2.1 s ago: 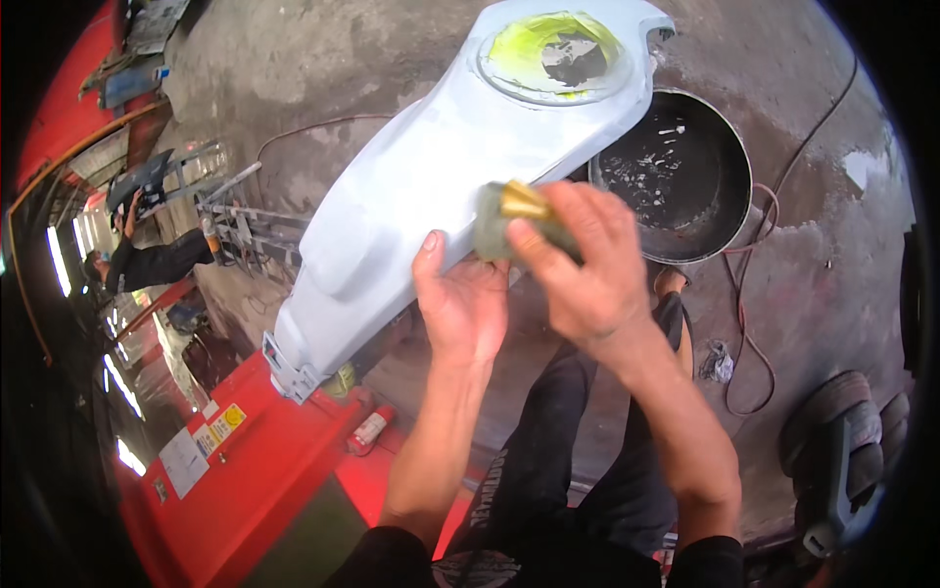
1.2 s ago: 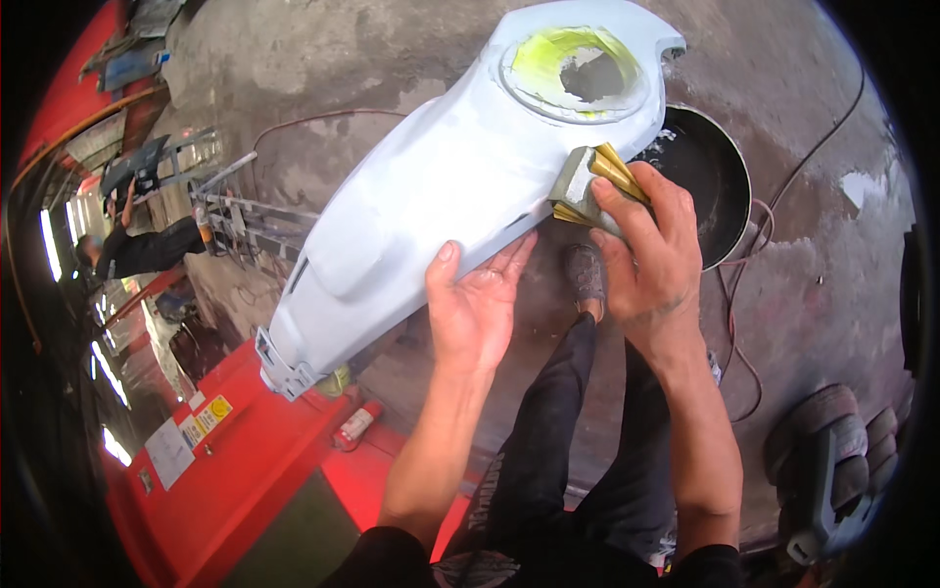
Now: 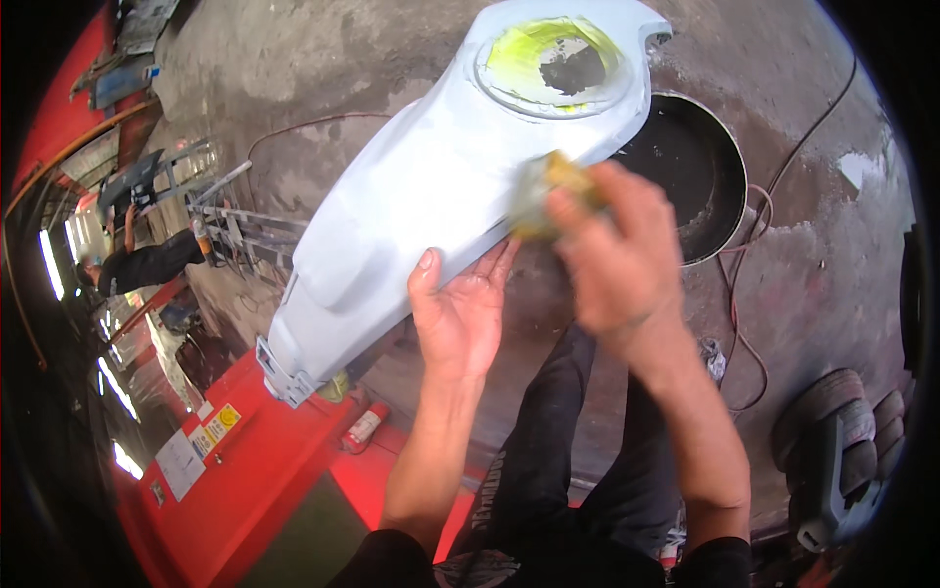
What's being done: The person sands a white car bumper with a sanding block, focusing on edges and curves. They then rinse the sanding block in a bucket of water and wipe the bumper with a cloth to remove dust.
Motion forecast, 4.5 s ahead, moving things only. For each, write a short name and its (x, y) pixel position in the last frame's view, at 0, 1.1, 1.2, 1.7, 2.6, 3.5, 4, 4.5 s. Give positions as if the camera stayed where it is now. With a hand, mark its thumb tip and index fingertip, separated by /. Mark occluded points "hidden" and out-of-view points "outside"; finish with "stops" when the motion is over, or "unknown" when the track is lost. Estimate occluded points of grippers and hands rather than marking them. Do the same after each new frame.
sanding block wrapped in sandpaper: (554, 197) (628, 171) (598, 186) (514, 240) (506, 248) (504, 243) (669, 164) (533, 241)
right hand: (585, 245)/(567, 197) (602, 230)/(605, 185) (592, 240)/(596, 194) (541, 262)/(542, 235) (518, 279)/(532, 245) (525, 273)/(528, 236) (654, 205)/(675, 154) (546, 289)/(484, 225)

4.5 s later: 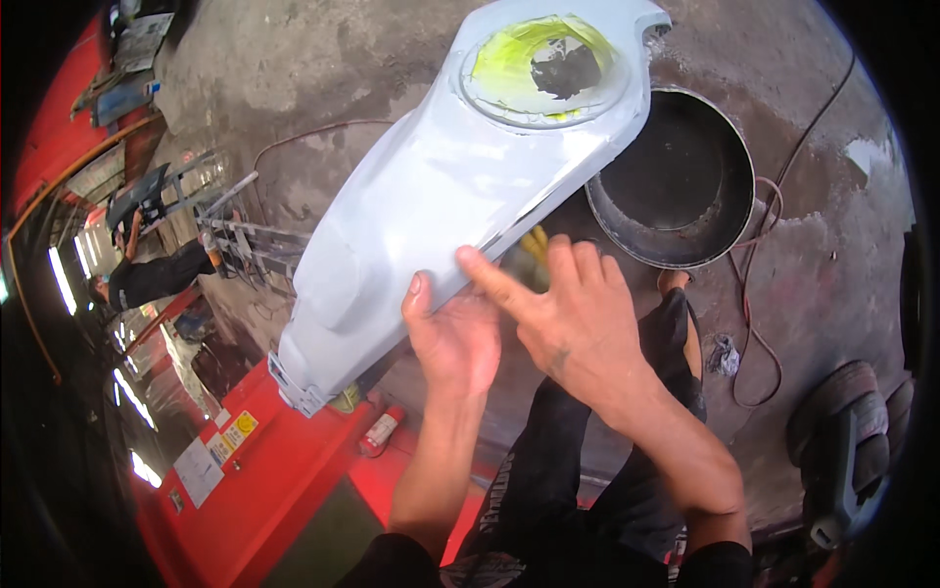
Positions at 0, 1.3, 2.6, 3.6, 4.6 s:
sanding block wrapped in sandpaper: (530, 256) (487, 274) (682, 230) (395, 98) (399, 126)
left hand: (413, 275)/(444, 229) (398, 275)/(445, 227) (507, 281)/(515, 246) (299, 162)/(320, 147) (418, 107)/(443, 132)
right hand: (547, 302)/(477, 244) (514, 297)/(506, 262) (686, 240)/(688, 222) (380, 96)/(413, 79) (393, 133)/(413, 111)

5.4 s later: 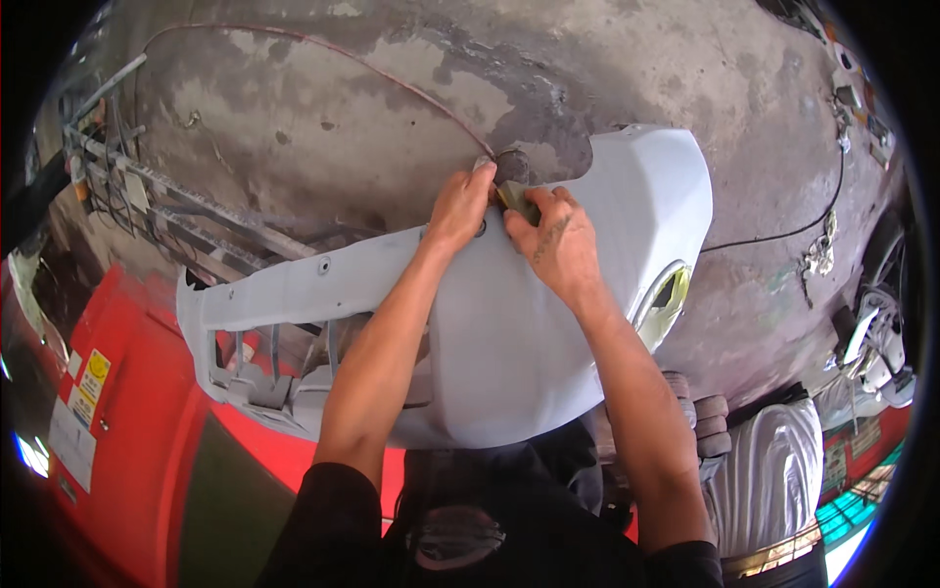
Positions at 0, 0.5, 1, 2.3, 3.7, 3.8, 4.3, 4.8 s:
sanding block wrapped in sandpaper: (515, 201) (525, 265) (519, 228) (521, 250) (513, 198) (517, 246) (529, 278) (514, 219)
right hand: (515, 232)/(532, 207) (519, 269)/(536, 241) (516, 250)/(535, 227) (520, 261)/(536, 246) (512, 223)/(527, 205) (514, 257)/(529, 238) (522, 279)/(540, 263) (513, 237)/(528, 218)

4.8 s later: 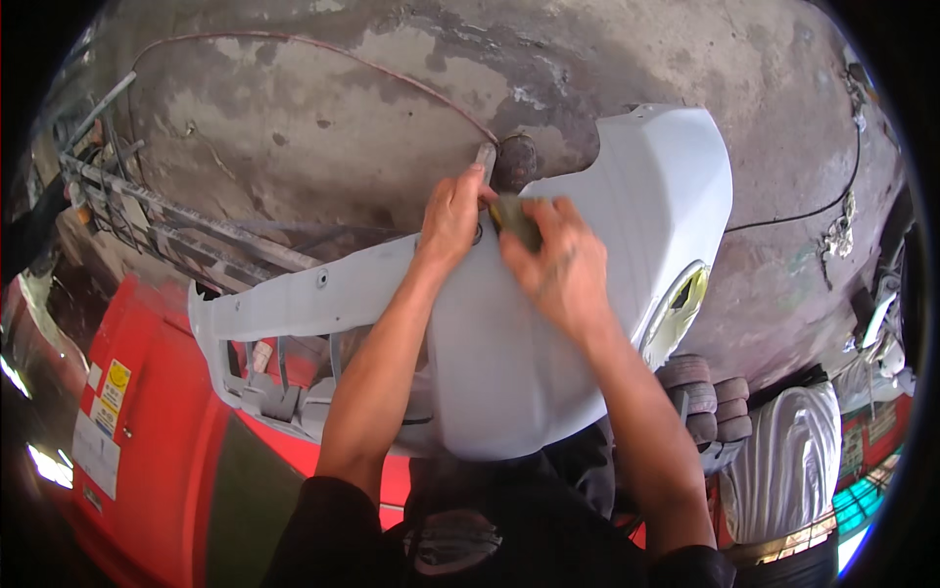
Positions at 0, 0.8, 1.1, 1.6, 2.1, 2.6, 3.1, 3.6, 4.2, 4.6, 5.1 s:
sanding block wrapped in sandpaper: (514, 219) (515, 194) (517, 204) (513, 183) (532, 142) (637, 257) (727, 322) (713, 270) (708, 256) (762, 269) (680, 238)
dark grey water bucket: hidden hidden hidden hidden hidden hidden hidden (689, 276) (680, 242) (723, 240) (696, 242)
left hand: (472, 169)/(491, 202) (473, 167)/(494, 200) (476, 168)/(494, 202) (471, 168)/(493, 202) (483, 177)/(493, 203) (526, 219)/(505, 211) (528, 205)/(518, 175) (699, 334)/(680, 313) (683, 252)/(683, 262) (737, 243)/(739, 256) (688, 260)/(677, 251)
right hand: (514, 240)/(530, 216) (517, 223)/(532, 209) (516, 220)/(534, 204) (514, 213)/(532, 193) (536, 153)/(552, 144) (642, 262)/(652, 226) (729, 334)/(742, 306) (713, 278)/(708, 269) (717, 265)/(707, 253) (774, 276)/(760, 252) (683, 242)/(679, 228)

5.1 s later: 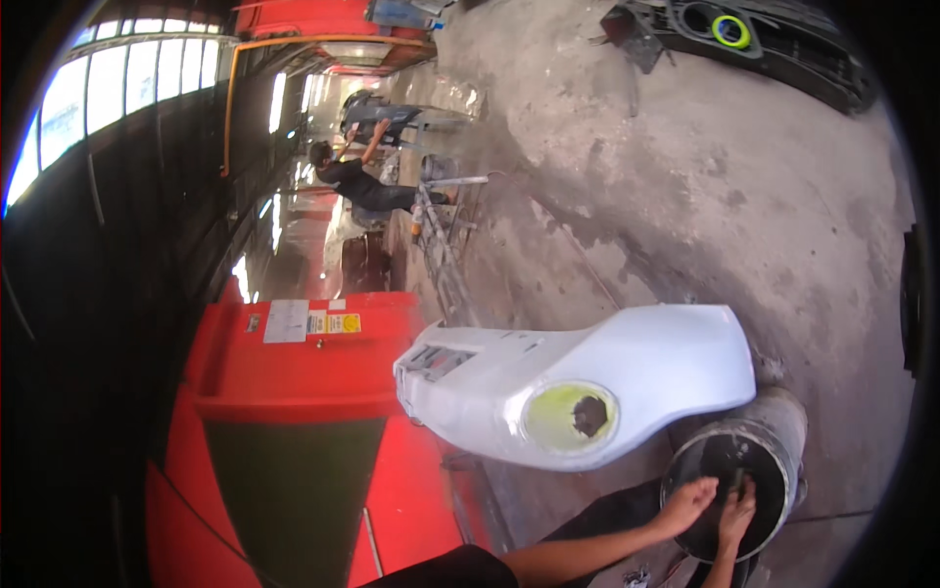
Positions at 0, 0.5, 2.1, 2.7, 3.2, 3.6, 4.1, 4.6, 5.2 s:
sanding block wrapped in sandpaper: (739, 485) hidden hidden (789, 333) (749, 326) (742, 295) (746, 317) (744, 315) (741, 310)
left hand: (715, 494)/(717, 486) (697, 524)/(705, 518) (734, 498)/(738, 500) (685, 419)/(672, 406) (705, 385)/(697, 371) stops
right hand: (738, 489)/(747, 477) (756, 503)/(761, 499) (730, 499)/(735, 487) (786, 348)/(785, 322) (753, 339)/(752, 311) (748, 318)/(742, 293) (751, 328)/(744, 304) (750, 325)/(742, 303) (747, 320)/(737, 298)

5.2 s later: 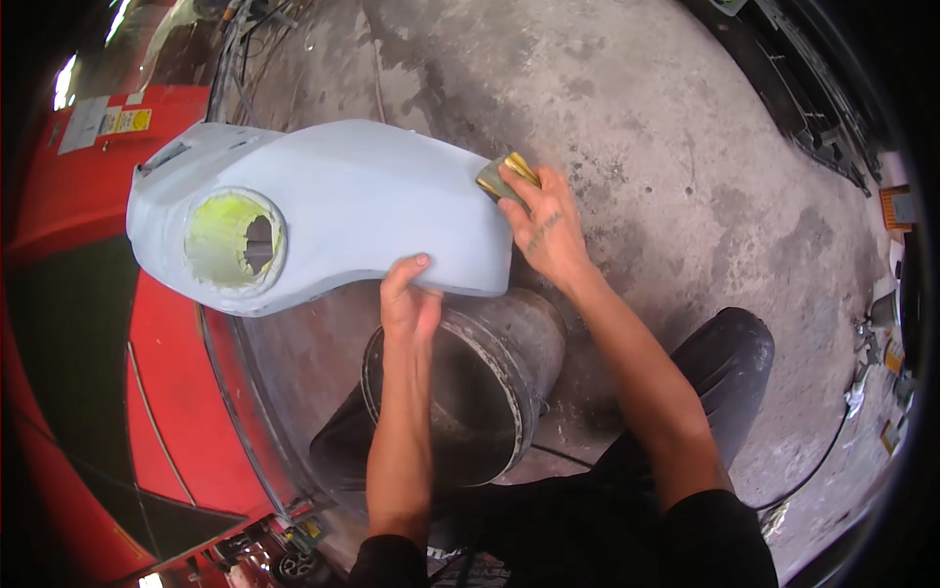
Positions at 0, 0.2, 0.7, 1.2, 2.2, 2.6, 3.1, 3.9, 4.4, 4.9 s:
sanding block wrapped in sandpaper: (507, 179) (505, 165) (510, 155) (508, 150) (517, 175) (513, 154) (516, 164) (500, 147) (513, 146) (515, 194)
right hand: (511, 195)/(508, 163) (514, 194)/(508, 162) (517, 188)/(509, 156) (512, 180)/(508, 150) (519, 196)/(520, 165) (515, 189)/(515, 157) (516, 180)/(513, 154) (508, 167)/(502, 144) (512, 168)/(514, 144) (516, 197)/(523, 169)

